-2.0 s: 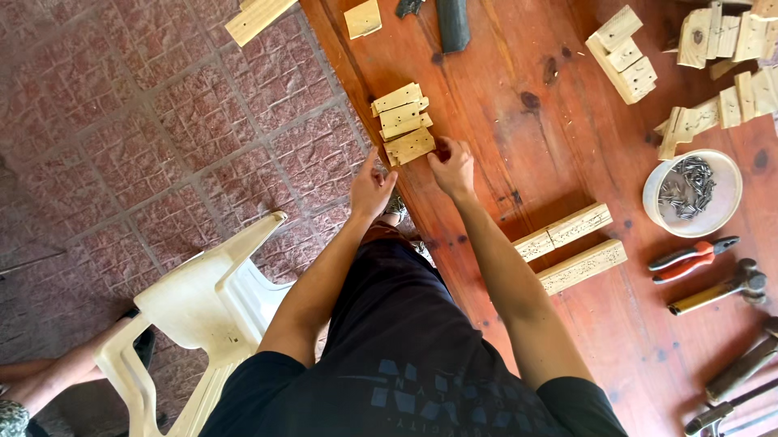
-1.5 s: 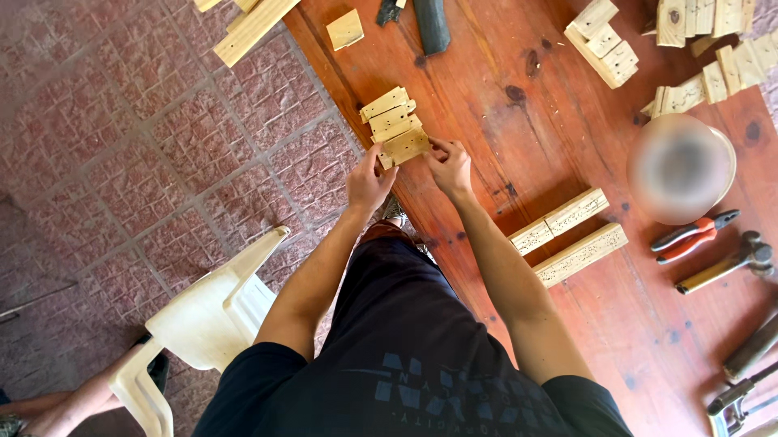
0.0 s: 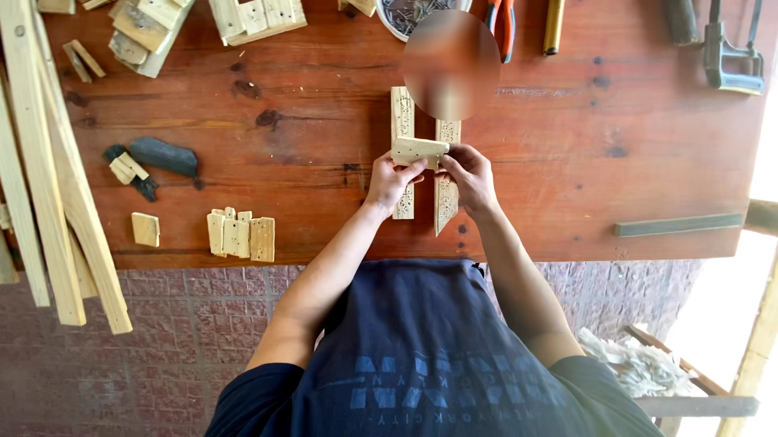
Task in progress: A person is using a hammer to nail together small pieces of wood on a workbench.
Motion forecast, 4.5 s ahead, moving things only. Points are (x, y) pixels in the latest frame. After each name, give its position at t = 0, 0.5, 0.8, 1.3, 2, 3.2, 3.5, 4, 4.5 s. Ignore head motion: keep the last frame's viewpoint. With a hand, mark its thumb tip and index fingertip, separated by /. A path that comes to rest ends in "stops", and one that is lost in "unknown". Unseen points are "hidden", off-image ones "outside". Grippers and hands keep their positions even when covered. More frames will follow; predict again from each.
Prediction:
small flat wooden plate with holes: (419, 152) (421, 109) (418, 110) (431, 103) (427, 98) stops
wooden strip with angled end: (446, 188) (446, 188) (446, 188) (446, 188) (446, 157) stops
left hand: (428, 160)/(419, 152) (411, 122)/(403, 115) (436, 137)/(433, 131) (417, 121)/(413, 87) (414, 117)/(408, 83) stops
right hand: (441, 157)/(441, 149) (450, 109)/(449, 101) (434, 122)/(432, 112) (445, 101)/(446, 89) (442, 118)/(449, 86) (428, 124)/(446, 78) stops

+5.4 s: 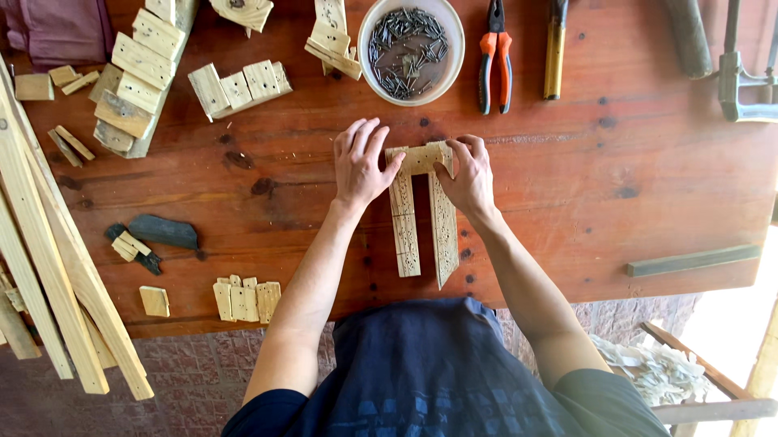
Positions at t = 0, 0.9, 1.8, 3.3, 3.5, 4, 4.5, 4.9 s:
small flat wooden plate with holes: (421, 159) (419, 154) (418, 173) (417, 163) (417, 162) (419, 163) (432, 164) (439, 160)
small metal nail: hidden hidden (438, 232) (436, 165) (435, 164) (435, 165) hidden hidden
left hand: (402, 152)/(388, 132) (421, 139)/(401, 99) (443, 238)/(440, 236) (452, 196)/(436, 170) (450, 196)/(436, 170) (448, 195)/(437, 170) (439, 173)/(433, 156) (442, 166)/(443, 160)
right hand: (438, 166)/(449, 143) (404, 88)/(399, 92) (441, 235)/(445, 227) (442, 163)/(441, 162) (439, 164)/(438, 164) (436, 167)/(437, 165) (469, 164)/(466, 158) (536, 76)/(569, 55)

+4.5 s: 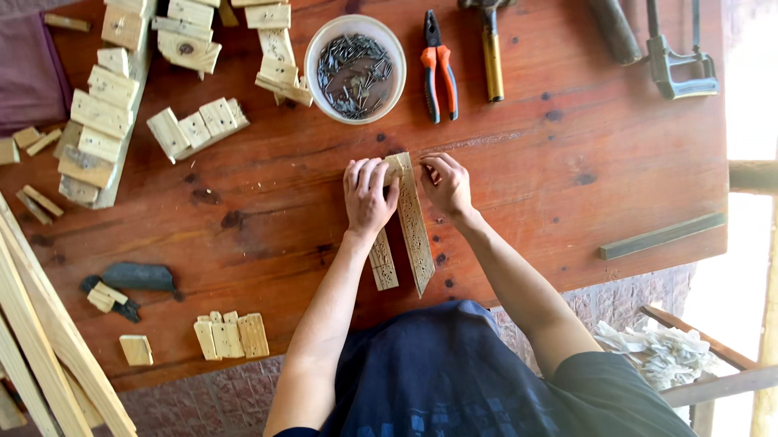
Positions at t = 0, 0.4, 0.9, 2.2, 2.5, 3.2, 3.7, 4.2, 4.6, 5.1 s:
ball-peen hammer with yellow handle: (490, 36) (491, 29) (488, 25) (428, 178) (435, 181) (424, 178) (427, 178) (417, 179) (419, 181) (427, 188)
right hand: (423, 167)/(419, 162) (472, 77)/(498, 54) (472, 59)/(508, 36) (429, 210)/(438, 215) (432, 213)/(443, 219) (428, 211)/(434, 214) (429, 211)/(435, 211) (423, 211)/(429, 207) (421, 212)/(429, 208) (427, 218)/(434, 219)

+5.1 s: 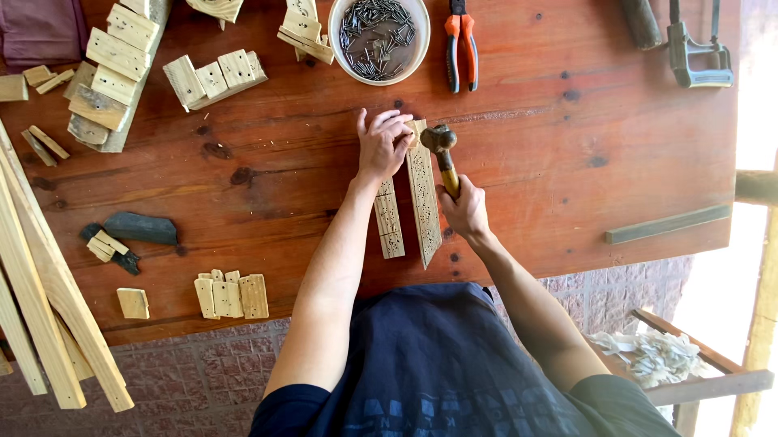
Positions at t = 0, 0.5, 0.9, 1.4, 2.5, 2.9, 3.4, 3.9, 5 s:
ball-peen hammer with yellow handle: (444, 159) (451, 160) (440, 148) (435, 151) (442, 145) (432, 148) (438, 148) (438, 149) (476, 204)
left hand: (413, 135)/(413, 136) (414, 136)/(413, 135) (413, 136)/(413, 135) (413, 136)/(413, 135) (417, 149)/(412, 120) (417, 150)/(407, 111) (418, 149)/(406, 109) (420, 149)/(407, 108) (421, 132)/(414, 118)
right hand: (441, 188)/(449, 190) (445, 189)/(453, 191) (439, 179)/(447, 179) (437, 181)/(446, 177) (442, 178)/(450, 172) (434, 179)/(441, 173) (435, 175)/(445, 173) (434, 176)/(445, 175) (467, 230)/(472, 234)

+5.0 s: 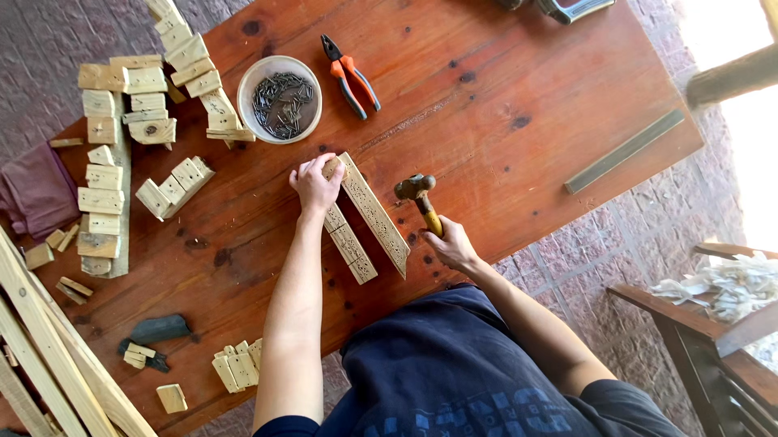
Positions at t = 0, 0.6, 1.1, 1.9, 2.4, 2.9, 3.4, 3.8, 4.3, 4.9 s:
ball-peen hammer with yellow handle: (423, 204) (410, 189) (420, 178) (396, 185) (394, 177) (417, 181) (405, 178) (422, 165) (414, 165) (421, 168)
left hand: (343, 163)/(335, 155) (378, 191)/(355, 169) (361, 226)/(346, 215) (322, 195)/(300, 176) (323, 194)/(303, 175) (348, 210)/(361, 198) (380, 211)/(374, 205) (345, 200)/(343, 198) (295, 165)/(274, 141) (303, 179)/(283, 145)
right hand: (424, 231)/(431, 232) (414, 215)/(425, 218) (420, 200)/(424, 215) (388, 210)/(397, 220) (384, 203)/(391, 213) (407, 212)/(412, 217) (402, 202)/(401, 201) (409, 189)/(419, 171) (371, 168)/(364, 158) (289, 126)/(289, 121)

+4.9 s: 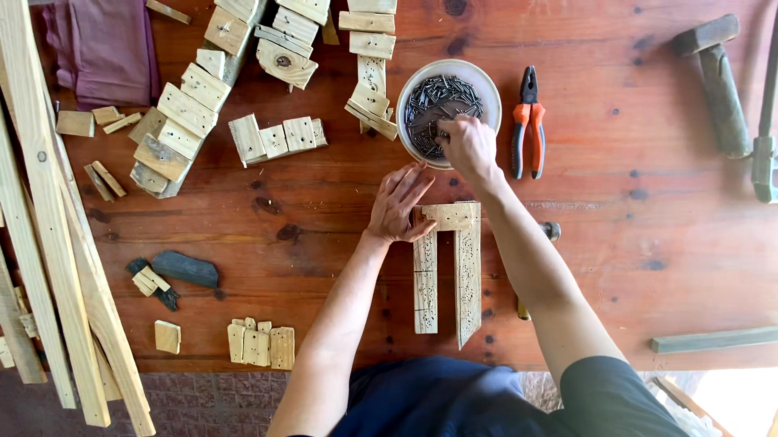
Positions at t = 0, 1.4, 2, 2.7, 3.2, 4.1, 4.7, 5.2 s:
small flat wooden plate with holes: (447, 217) (448, 212) (451, 212) (451, 216) (454, 223) (471, 244) (448, 230) (441, 225)
ball-peen hammer with yellow handle: (547, 237) (547, 237) (547, 237) (547, 237) (547, 237) (524, 236) (485, 251) (460, 232)
left hand: (438, 224)/(437, 176) (448, 239)/(438, 207) (443, 236)/(440, 206) (438, 236)/(439, 208) (442, 241)/(437, 207) (533, 318)/(536, 296) (441, 232)/(432, 222) (436, 223)/(434, 223)
right hand: (437, 140)/(440, 135) (442, 218)/(443, 217) (441, 224)/(439, 222) (434, 227)/(435, 228) (462, 271)/(462, 266) (521, 273)/(534, 271) (479, 293)/(485, 298) (456, 271)/(470, 278)

